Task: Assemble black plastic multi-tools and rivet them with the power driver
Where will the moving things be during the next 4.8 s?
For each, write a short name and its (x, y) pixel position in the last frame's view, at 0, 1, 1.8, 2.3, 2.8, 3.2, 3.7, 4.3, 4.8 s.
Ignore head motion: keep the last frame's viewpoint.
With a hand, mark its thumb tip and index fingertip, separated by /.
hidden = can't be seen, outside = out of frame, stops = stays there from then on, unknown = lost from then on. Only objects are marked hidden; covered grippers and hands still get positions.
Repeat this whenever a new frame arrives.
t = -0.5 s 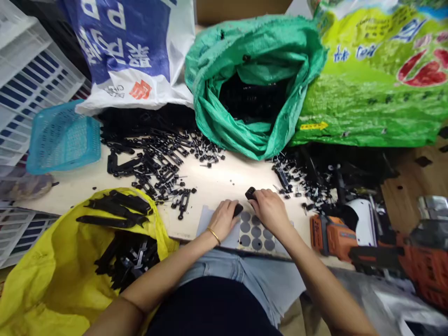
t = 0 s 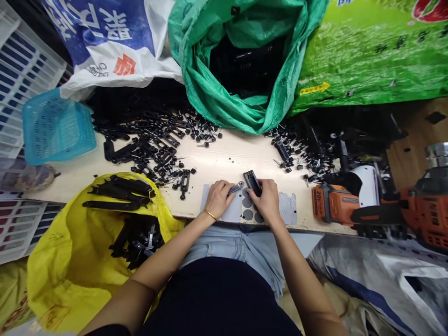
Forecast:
short black ball-end link: (235, 189) (240, 187) (243, 187) (246, 186) (248, 187) (249, 185) (252, 183) (252, 183) (249, 200)
black plastic middle arm: (253, 183) (260, 192) (256, 190) (256, 190) (256, 190) (259, 187) (268, 185) (302, 183) (263, 210)
left hand: (234, 193)/(236, 186) (236, 184)/(240, 181) (248, 189)/(246, 182) (246, 187)/(247, 181) (253, 189)/(255, 184) (254, 184)/(255, 180) (248, 170)/(245, 144) (279, 165)/(293, 136) (263, 210)/(260, 199)
right hand: (250, 188)/(256, 181) (255, 193)/(264, 189) (254, 196)/(254, 183) (254, 194)/(253, 183) (254, 196)/(252, 183) (257, 196)/(256, 181) (251, 195)/(265, 176) (204, 254)/(197, 220) (311, 137)/(318, 139)

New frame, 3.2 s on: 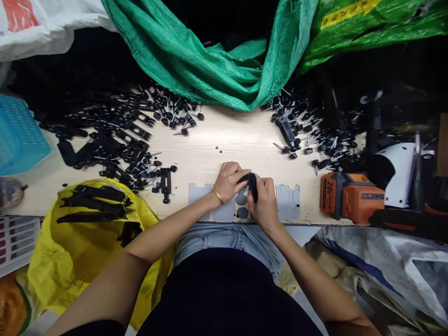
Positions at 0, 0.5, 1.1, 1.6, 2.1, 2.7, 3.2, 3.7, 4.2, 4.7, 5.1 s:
short black ball-end link: (243, 178) (242, 186) (242, 186) (238, 209) (234, 232) (252, 263) (250, 272) (210, 211) (210, 209) (208, 209) (204, 205)
black plastic middle arm: (253, 188) (260, 200) (313, 289) (259, 212) (243, 189) (249, 210) (250, 222) (232, 184) (236, 182) stops
long black forked piece: hidden hidden hidden (341, 105) (296, 166) (281, 172) (285, 184) (263, 186) (267, 183) (266, 178) (267, 183)
left hand: (249, 178)/(251, 171) (228, 184)/(220, 142) unknown
right hand: (252, 192)/(251, 173) (241, 204)/(260, 174) (168, 311)/(167, 251) (334, 105)/(346, 107) (273, 176)/(269, 181) (257, 183)/(253, 195) (263, 194)/(263, 205) (265, 197)/(269, 207) (240, 189)/(242, 174) (242, 193)/(241, 178) (244, 196)/(242, 177)

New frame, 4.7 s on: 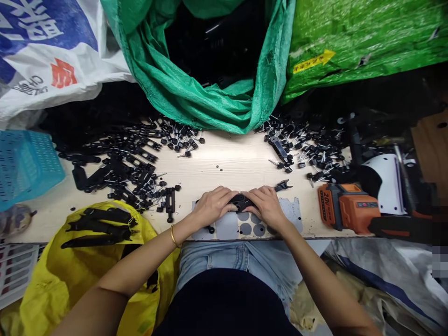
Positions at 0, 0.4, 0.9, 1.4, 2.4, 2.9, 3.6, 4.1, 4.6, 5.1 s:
short black ball-end link: (211, 227) (207, 222) (204, 204) (204, 204) (204, 204) (204, 204) (203, 208) (205, 206) (205, 204) (205, 200)
black plastic middle arm: (237, 200) (237, 199) (226, 195) (226, 195) (226, 195) (226, 195) (226, 195) (227, 194) stops
long black forked piece: (265, 193) (266, 197) (267, 203) stops
black-headed screw: hidden hidden (194, 152) (186, 169) (201, 183) (201, 183) (203, 191) (201, 189) (202, 187) hidden
black-headed screw: hidden hidden hidden hidden hidden (297, 160) (269, 181) (250, 198) (251, 197) hidden
left hand: (238, 206)/(239, 192) (238, 205)/(240, 192) (199, 162)/(205, 155) (189, 170)/(188, 165) (205, 185)/(202, 178) (205, 184)/(202, 177) (208, 193)/(210, 189) (205, 192)/(207, 188) (206, 191)/(208, 188) (212, 205)/(202, 182)
right hand: (242, 209)/(240, 194) (245, 212)/(242, 193) (284, 152)/(285, 144) (311, 150)/(313, 150) (275, 154)/(277, 154) (297, 162)/(295, 159) (274, 187)/(276, 181) (268, 204)/(252, 204) (246, 201)/(249, 184) (259, 204)/(246, 192)

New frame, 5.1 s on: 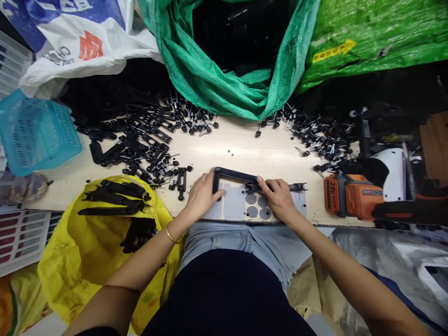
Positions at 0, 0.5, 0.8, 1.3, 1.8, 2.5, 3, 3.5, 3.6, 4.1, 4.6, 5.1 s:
short black ball-end link: (216, 183) (216, 181) (217, 177) (211, 180) (218, 199) (232, 258) (245, 237) (242, 185) (237, 157) hidden hidden hidden
black plastic middle arm: (237, 175) (228, 174) (230, 172) (228, 171) (244, 185) (245, 257) (253, 232) (251, 182) (244, 154) (234, 134) (234, 132) (239, 131)
long black forked piece: (277, 188) (279, 186) (277, 185) (275, 183) (272, 196) (261, 262) (263, 237) (267, 176) (256, 146) (235, 129) (234, 126) (241, 126)
black plastic middle arm: hidden hidden hidden hidden hidden hidden hidden hidden hidden hidden (256, 11) (282, 166)
left hand: (223, 186)/(215, 165) (219, 187)/(212, 166) (219, 185)/(211, 165) (215, 187)/(211, 168) (223, 196)/(247, 182) (245, 282)/(248, 252) (275, 291)/(267, 226) (267, 197)/(257, 169) (254, 161)/(248, 141) (265, 135)/(262, 121) (266, 132)/(263, 120) (181, 126)/(193, 122)
right hand: (267, 189)/(257, 176) (232, 183)/(219, 167) (231, 179)/(216, 165) (229, 181)/(213, 166) (264, 199)/(267, 194) (255, 290)/(264, 276) (295, 237)/(256, 224) (245, 151)/(236, 145) (248, 134)/(245, 130) (277, 97)/(278, 96) (260, 23)/(256, 9) (286, 186)/(288, 175)

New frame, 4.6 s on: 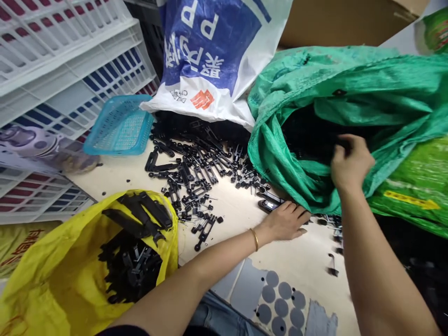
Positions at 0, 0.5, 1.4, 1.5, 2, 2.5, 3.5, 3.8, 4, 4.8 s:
black plastic middle arm: (272, 205) (280, 212) stops
long black forked piece: (273, 200) (283, 208) stops
black plastic middle arm: (344, 147) (317, 282) (299, 296) (299, 296) (291, 289) (292, 288) (295, 293) stops
short black ball-end link: hidden hidden (224, 184) (231, 210) (269, 270) (272, 260) (282, 273) (285, 275) stops
left hand: (309, 231)/(308, 215) (234, 186)/(245, 186) (220, 191)/(223, 187) (232, 218)/(235, 212) (271, 275)/(274, 261) (274, 268)/(278, 254) (281, 275)/(285, 267) (285, 276)/(288, 268) (287, 279)/(292, 271) (285, 273)/(296, 270)
right hand: (341, 151)/(340, 140) (312, 307)/(317, 292) (320, 282)/(316, 265) (309, 284)/(314, 271) (294, 296)/(295, 278) (293, 293)/(294, 276) (291, 295)/(298, 275) (292, 295)/(300, 275) (293, 295)/(302, 276) (294, 300)/(305, 277)

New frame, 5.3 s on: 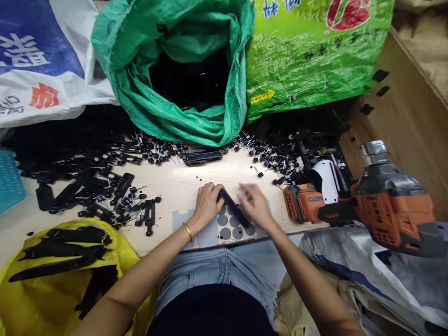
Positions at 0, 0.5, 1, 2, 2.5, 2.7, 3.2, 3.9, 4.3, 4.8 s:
black plastic middle arm: (234, 208) (222, 206) (223, 203) (231, 217) (229, 230) (230, 230) (218, 199) (214, 191) stops
short black ball-end link: (219, 195) (205, 199) (215, 240) (230, 265) (235, 275) (230, 274) (198, 221) (196, 202) stops
long black forked piece: hidden (283, 133) (264, 194) (253, 192) (254, 193) (256, 194) (250, 200) stops
black-headed screw: hidden hidden hidden hidden hidden hidden hidden (160, 156) (152, 171) (187, 185)
black-headed screw: hidden hidden hidden hidden hidden hidden hidden (254, 162) (239, 192) (231, 190)
left hand: (220, 197)/(223, 191) (208, 199)/(208, 185) (226, 208)/(222, 202) (231, 225)/(226, 219) (230, 238)/(228, 228) (229, 238)/(229, 229) (213, 203)/(217, 196) (162, 168)/(168, 158) (154, 175)/(157, 166) (184, 185)/(190, 183)
right hand: (245, 190)/(242, 179) (282, 126)/(280, 130) (256, 193)/(254, 201) (244, 196)/(236, 207) (242, 202)/(237, 215) (242, 202)/(240, 215) (244, 204)/(247, 213) (251, 167)/(249, 162) (243, 194)/(238, 190) (240, 192)/(228, 189)

